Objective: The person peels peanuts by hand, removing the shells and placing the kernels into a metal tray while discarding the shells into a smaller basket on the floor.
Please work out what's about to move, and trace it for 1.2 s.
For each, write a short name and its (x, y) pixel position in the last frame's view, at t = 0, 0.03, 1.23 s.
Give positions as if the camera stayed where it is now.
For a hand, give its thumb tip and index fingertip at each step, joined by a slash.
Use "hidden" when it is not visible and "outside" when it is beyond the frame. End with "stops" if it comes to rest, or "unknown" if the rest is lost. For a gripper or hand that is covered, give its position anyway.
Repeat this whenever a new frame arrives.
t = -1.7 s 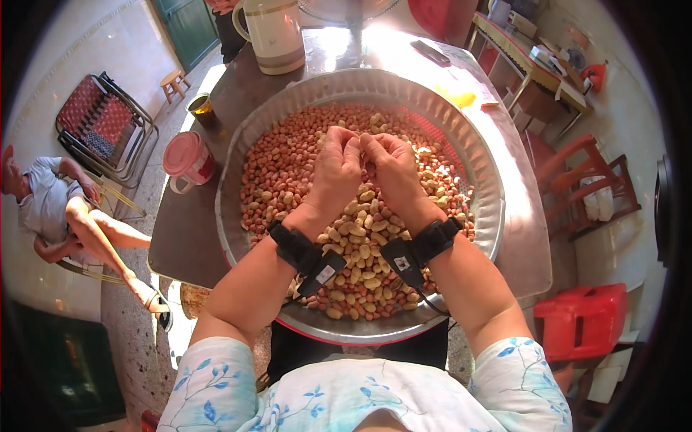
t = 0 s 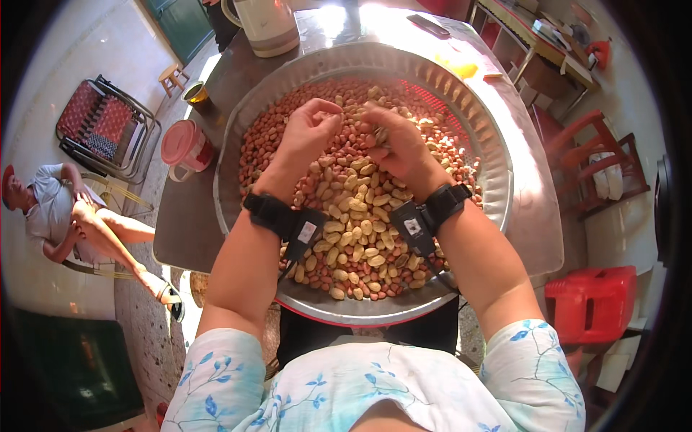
peanut pod: (362, 110) (361, 110) (380, 115)
left hand: (338, 122)/(338, 116) (341, 112)/(341, 108) (327, 106)/(332, 99)

